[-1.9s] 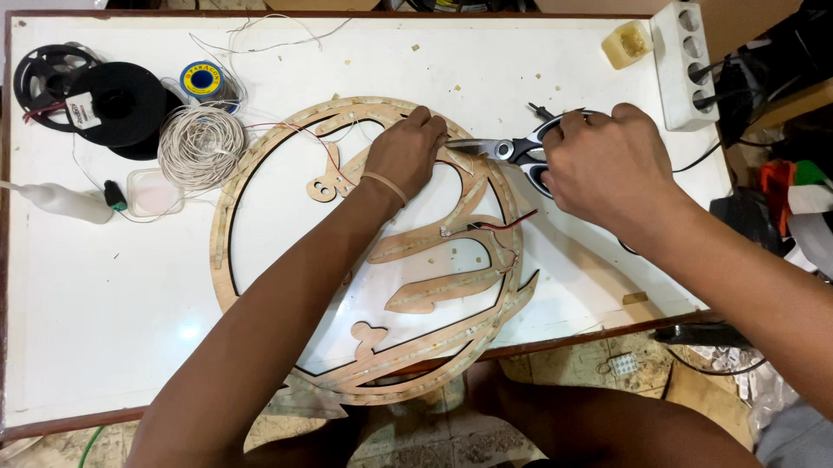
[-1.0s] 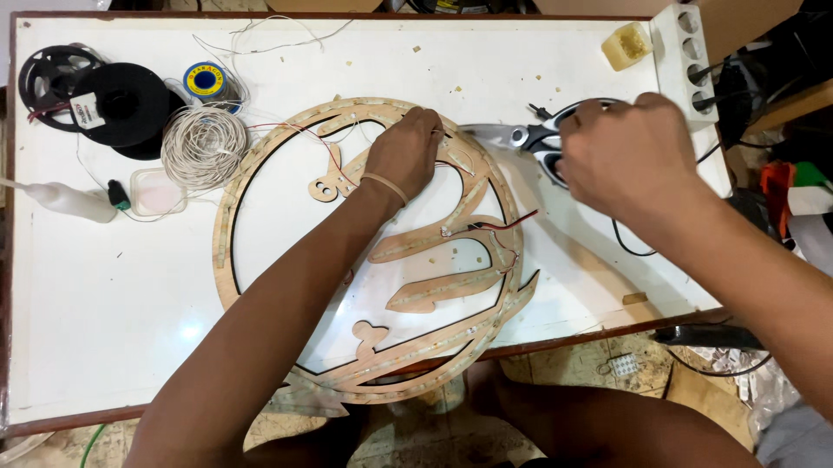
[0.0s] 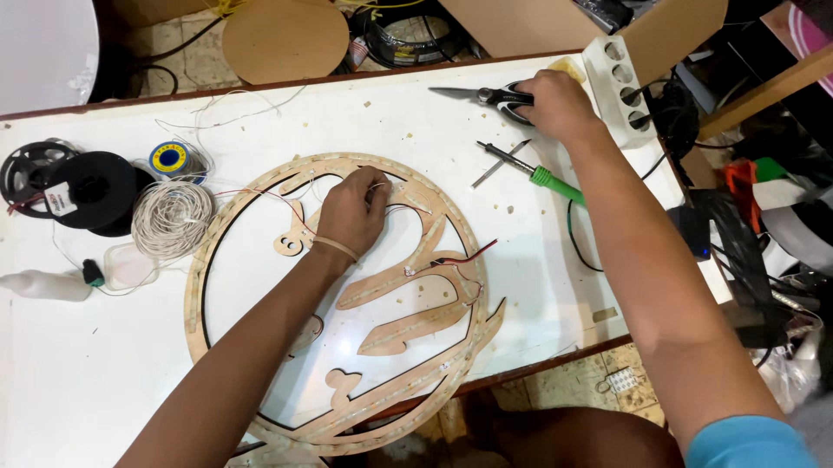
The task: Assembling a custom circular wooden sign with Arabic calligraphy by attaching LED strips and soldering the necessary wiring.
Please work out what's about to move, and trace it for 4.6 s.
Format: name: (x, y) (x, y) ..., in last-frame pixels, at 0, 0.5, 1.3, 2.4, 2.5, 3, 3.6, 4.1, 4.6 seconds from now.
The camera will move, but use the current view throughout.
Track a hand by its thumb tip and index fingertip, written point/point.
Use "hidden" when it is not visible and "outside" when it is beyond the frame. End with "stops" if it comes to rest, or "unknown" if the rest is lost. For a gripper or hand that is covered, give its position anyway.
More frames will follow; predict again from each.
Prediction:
thin red and white wire: (294, 213) (295, 216) (327, 240) (312, 211) (314, 209) (319, 209) (310, 212) stops
left hand: (385, 185)/(386, 188) (384, 185)/(386, 189) (354, 154)/(355, 162) (399, 195)/(401, 192) (404, 193)/(406, 190) (405, 188)/(408, 185) (395, 197)/(398, 194) stops
right hand: (520, 108)/(520, 91) (509, 106)/(501, 88) (501, 165)/(504, 161) (498, 219)/(497, 213) (483, 216)/(481, 210) (434, 205)/(434, 198) (429, 206)/(428, 201) (427, 211)/(416, 210) (425, 210)/(414, 209)

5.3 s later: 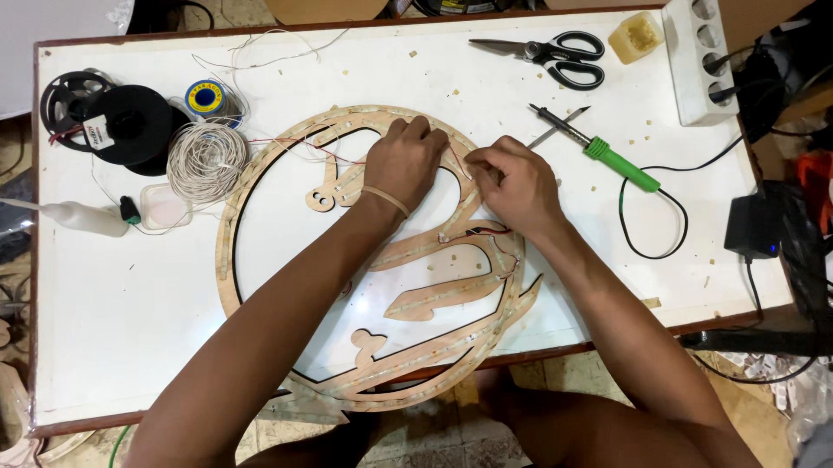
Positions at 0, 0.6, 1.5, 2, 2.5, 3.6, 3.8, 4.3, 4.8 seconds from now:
left hand: (441, 143)/(440, 142) (452, 138)/(450, 138) (444, 152)/(443, 153) (437, 149)/(434, 150) (437, 154)/(435, 156) (449, 153)/(451, 153) (447, 154)/(448, 155) (446, 155)/(447, 155) (453, 161)/(449, 168)
right hand: (476, 169)/(469, 162) (474, 176)/(472, 169) (478, 173)/(468, 159) (478, 176)/(464, 165) (476, 175)/(466, 166) (467, 153)/(462, 150) (467, 156)/(462, 151) (465, 155)/(458, 151) (464, 163)/(464, 165)

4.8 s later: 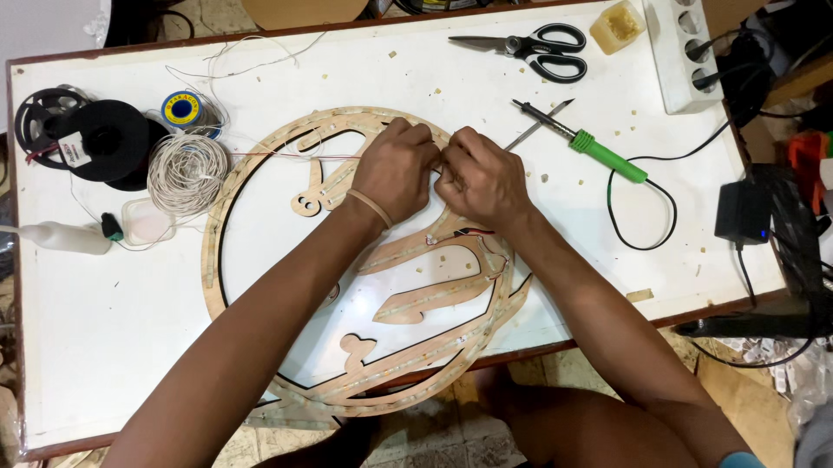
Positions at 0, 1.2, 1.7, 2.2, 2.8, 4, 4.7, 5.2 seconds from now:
left hand: (437, 160)/(434, 168) (431, 158)/(432, 166) (427, 162)/(428, 167) (419, 154)/(415, 161) (416, 152)/(418, 155) (411, 151)/(413, 151) stops
right hand: (448, 162)/(447, 164) (444, 161)/(447, 164) (442, 167)/(450, 170) (448, 155)/(444, 154) (445, 151)/(445, 151) (449, 159)/(430, 155) stops

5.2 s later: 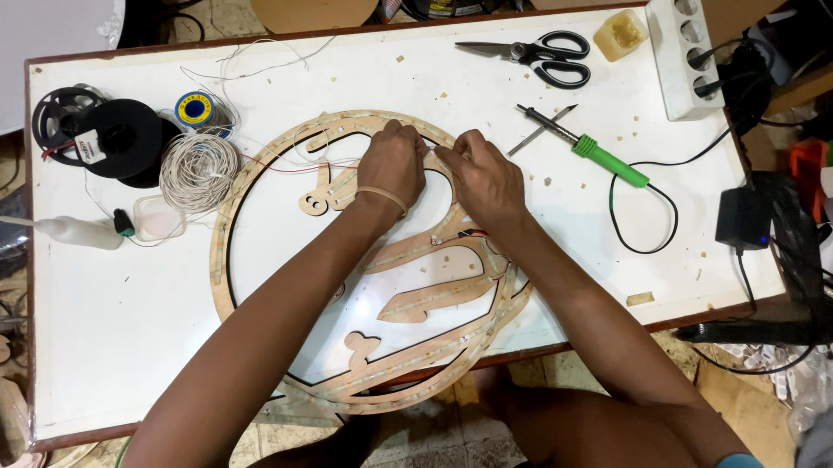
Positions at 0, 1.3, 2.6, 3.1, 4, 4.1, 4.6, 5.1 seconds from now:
green soldering iron: (583, 146) (583, 146) (596, 106) (613, 112) (525, 167) (526, 171) (513, 178) (510, 181)
right hand: (454, 161)/(436, 156) (477, 156)/(464, 145) (626, 118)/(642, 95) (652, 91)/(714, 97) (549, 171)/(549, 168) (544, 174)/(546, 168) (531, 180)/(534, 177) (529, 184)/(531, 180)

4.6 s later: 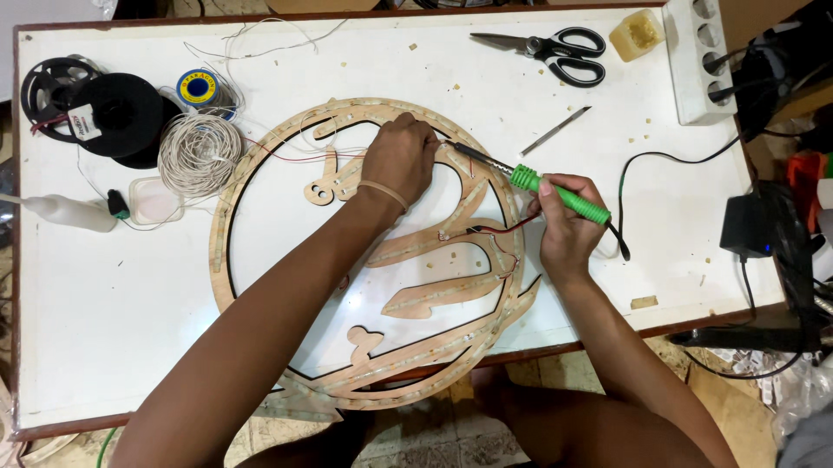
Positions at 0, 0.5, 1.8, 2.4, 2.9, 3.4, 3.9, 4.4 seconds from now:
green soldering iron: (525, 178) (521, 181) (517, 182) (515, 183) (515, 184) (514, 183) (514, 183) (557, 165)
right hand: (542, 181)/(544, 178) (540, 185)/(541, 181) (539, 190)/(542, 185) (537, 190)/(539, 187) (539, 191)/(540, 188) (539, 192)/(540, 187) (540, 190)/(540, 187) (578, 169)/(578, 168)

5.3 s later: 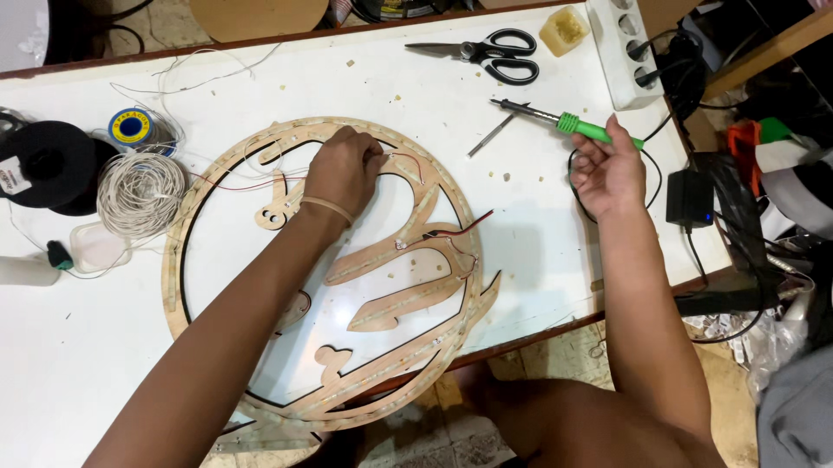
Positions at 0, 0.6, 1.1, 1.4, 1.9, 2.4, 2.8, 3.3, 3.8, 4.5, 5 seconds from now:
black-handled scissors: (472, 52) (472, 52) (472, 52) (472, 52) (473, 53) (471, 54) (474, 29) (467, 166) (456, 164) (444, 158) (442, 152)
green soldering iron: (568, 124) (535, 136) (521, 133) stops
right hand: (612, 115)/(596, 138) (588, 136)/(546, 151) (503, 171)/(503, 181) (440, 164)/(432, 161) (484, 50)/(480, 39) (501, 67)/(501, 54) (509, 64)/(519, 28) (503, 196)/(529, 172) (492, 188)/(510, 165) (497, 156)/(503, 153) (507, 147)/(502, 147)

